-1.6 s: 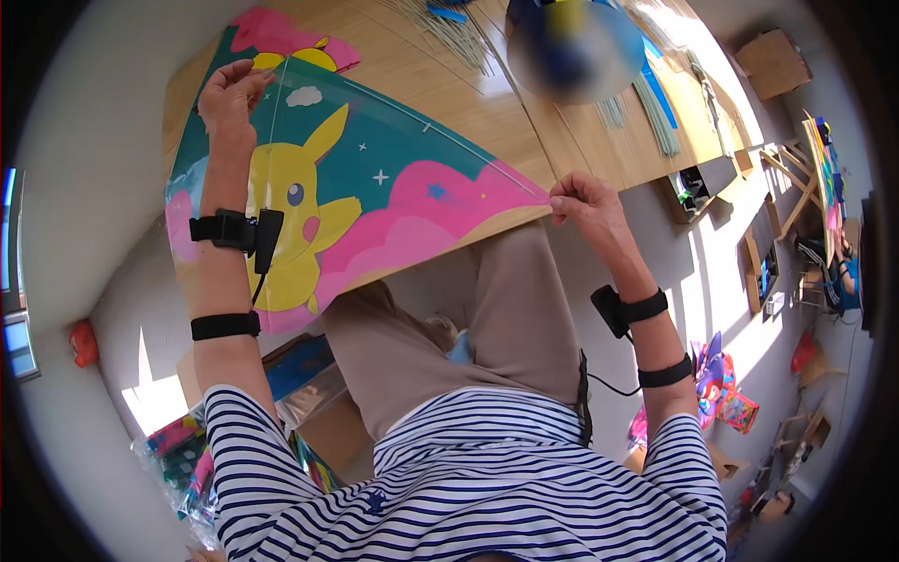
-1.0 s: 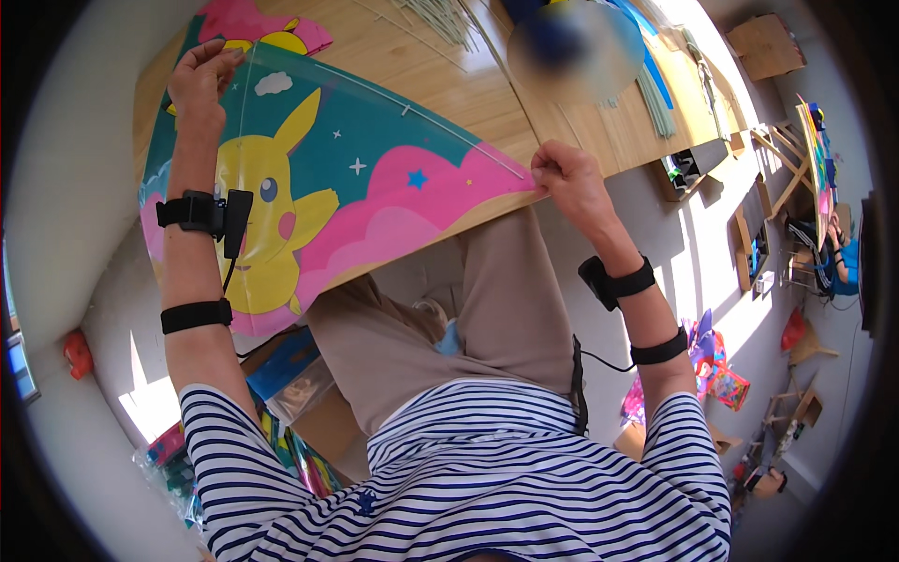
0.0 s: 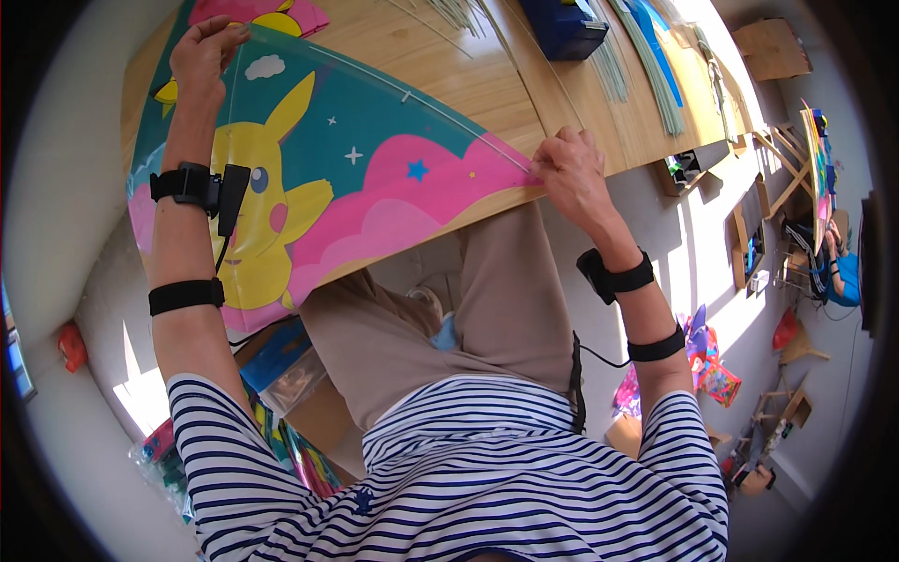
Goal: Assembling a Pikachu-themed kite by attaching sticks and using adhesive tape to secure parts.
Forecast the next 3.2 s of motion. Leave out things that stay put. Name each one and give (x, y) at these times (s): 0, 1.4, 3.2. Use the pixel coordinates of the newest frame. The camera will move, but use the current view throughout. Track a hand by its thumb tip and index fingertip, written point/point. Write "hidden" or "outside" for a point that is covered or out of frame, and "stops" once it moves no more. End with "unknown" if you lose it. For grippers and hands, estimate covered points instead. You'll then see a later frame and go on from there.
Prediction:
left hand: (240, 31)/(229, 20) (250, 36)/(239, 25) (258, 40)/(249, 30)

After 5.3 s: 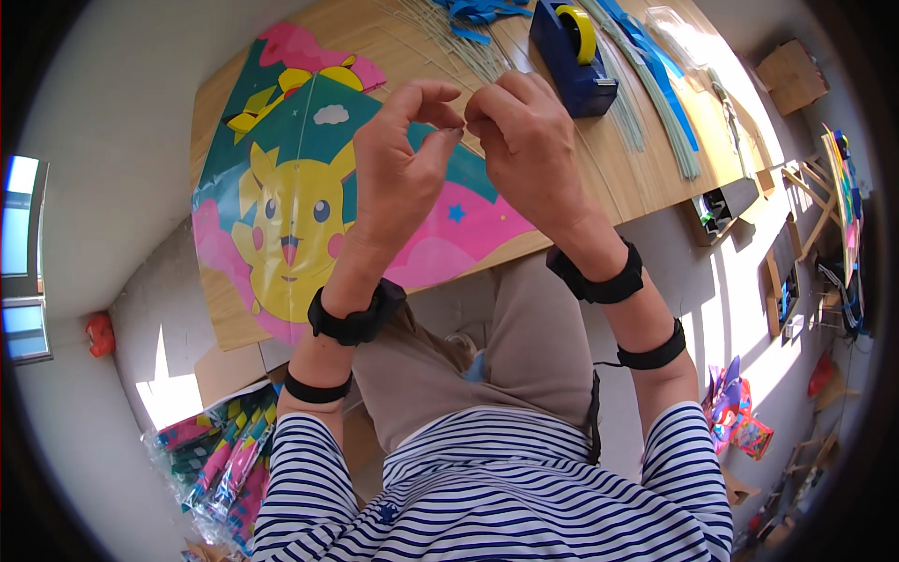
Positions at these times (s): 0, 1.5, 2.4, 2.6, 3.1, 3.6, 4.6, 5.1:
long clear tape strip: (465, 126) (429, 120) (525, 194) (618, 229) (642, 250) (718, 326) (692, 156) (693, 269)
left hand: (448, 127)/(452, 95) (413, 117)/(416, 98) (416, 128)/(423, 104) (414, 127)/(421, 103) (447, 122)/(444, 89) (587, 306)/(596, 220) (549, 276)/(563, 259) (447, 254)/(439, 239)
right hand: (485, 122)/(483, 121) (441, 117)/(441, 116) (594, 185)/(594, 182) (736, 276)/(736, 271) (742, 325)/(741, 322) (829, 305)/(817, 272) unknown

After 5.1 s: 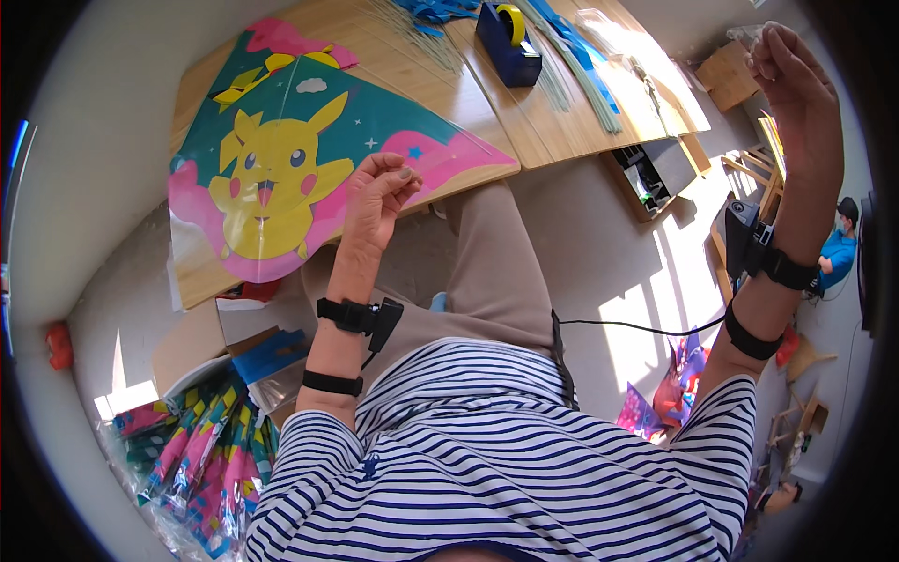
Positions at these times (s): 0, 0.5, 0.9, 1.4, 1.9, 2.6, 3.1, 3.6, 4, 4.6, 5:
long clear tape strip: (590, 112) (482, 183) (417, 260) (414, 267) (414, 269) (427, 247) (430, 246) stops
left hand: (407, 172)/(401, 160) (292, 218)/(285, 200) (283, 283)/(276, 267) (287, 291)/(280, 277) (293, 288)/(285, 272) (309, 237)/(303, 226) (313, 232)/(307, 221) (315, 230)/(312, 218) (312, 233)/(295, 231) (303, 239)/(302, 230) (318, 249)/(317, 234)
right hand: (779, 44)/(761, 32) (629, 166)/(628, 165) (541, 235)/(540, 232) (533, 244)/(533, 240) (531, 247)/(533, 245) (540, 250)/(549, 246) (542, 250)/(550, 246) (542, 251)/(549, 247) (544, 251)/(547, 247) (559, 217)/(561, 220) (521, 201)/(524, 205)

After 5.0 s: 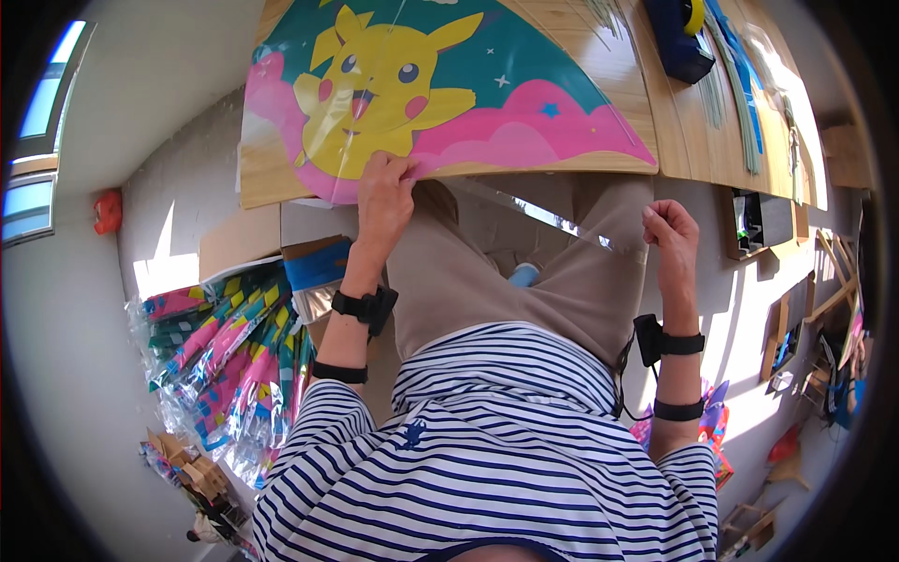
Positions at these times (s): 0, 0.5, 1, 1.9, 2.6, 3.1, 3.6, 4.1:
thin pale kite stick: (558, 49) (558, 49) (553, 57) (524, 61) (538, 65) stops
long clear tape strip: (541, 214) (543, 215) (554, 228) stops
left hand: (410, 180)/(413, 163) (397, 171)/(399, 160) (450, 133)/(449, 120) (520, 57)/(520, 45) (546, 63)/(541, 57) (545, 59)/(535, 57) stops
right hand: (648, 210)/(648, 214) (654, 211)/(654, 213) (631, 155)/(638, 151) (623, 147)/(624, 148) (627, 148)/(630, 150) (623, 145)/(630, 149) (652, 154)/(652, 156) (645, 158)/(648, 160)

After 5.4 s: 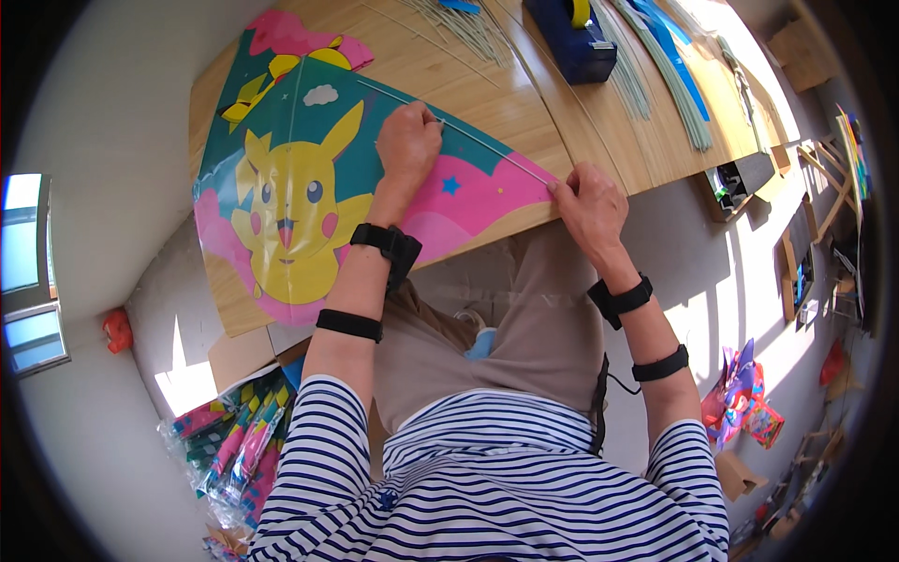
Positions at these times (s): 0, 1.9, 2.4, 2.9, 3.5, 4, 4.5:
long clear tape strip: (494, 298) (400, 298) (421, 306) (434, 274) (449, 325) stops
left hand: (437, 124)/(429, 126) (339, 279)/(338, 274) (342, 276)/(336, 269) (345, 276)/(338, 264) (358, 294)/(352, 286) (366, 303)/(359, 284) (365, 305)/(359, 288)
right hand: (557, 184)/(575, 190) (371, 271)/(354, 264) (379, 271)/(359, 268) (417, 282)/(410, 274) (386, 282)/(373, 278) (386, 274)/(377, 272) (393, 266)/(382, 260)

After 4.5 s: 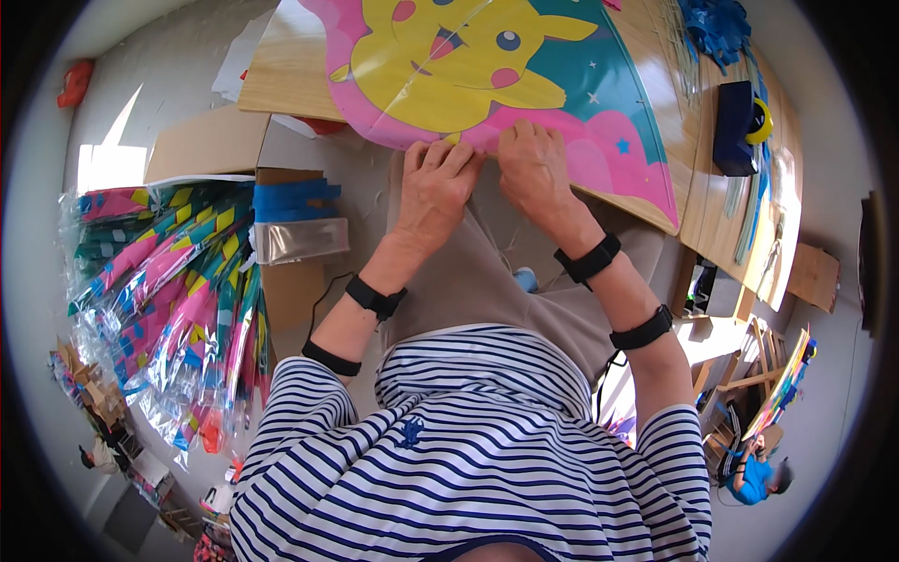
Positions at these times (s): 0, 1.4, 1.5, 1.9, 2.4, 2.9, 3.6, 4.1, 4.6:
long clear tape strip: (508, 246) (523, 218) (528, 217) (553, 226) (541, 202) (536, 214) (597, 229) (615, 245) (635, 258)
left hand: (469, 174)/(480, 154) (480, 144)/(474, 128) (479, 144)/(474, 128) (500, 115)/(501, 128) (522, 105)/(508, 140) (513, 126)/(502, 135) (528, 96)/(514, 104) (622, 115)/(597, 122) (735, 194)/(695, 182)
right hand: (512, 159)/(510, 146) (543, 133)/(545, 121) (551, 129)/(553, 117) (577, 149)/(580, 139) (561, 167)/(567, 160) (556, 171)/(558, 162) (656, 280)/(661, 270) (628, 298)/(628, 287) (621, 297)/(630, 286)

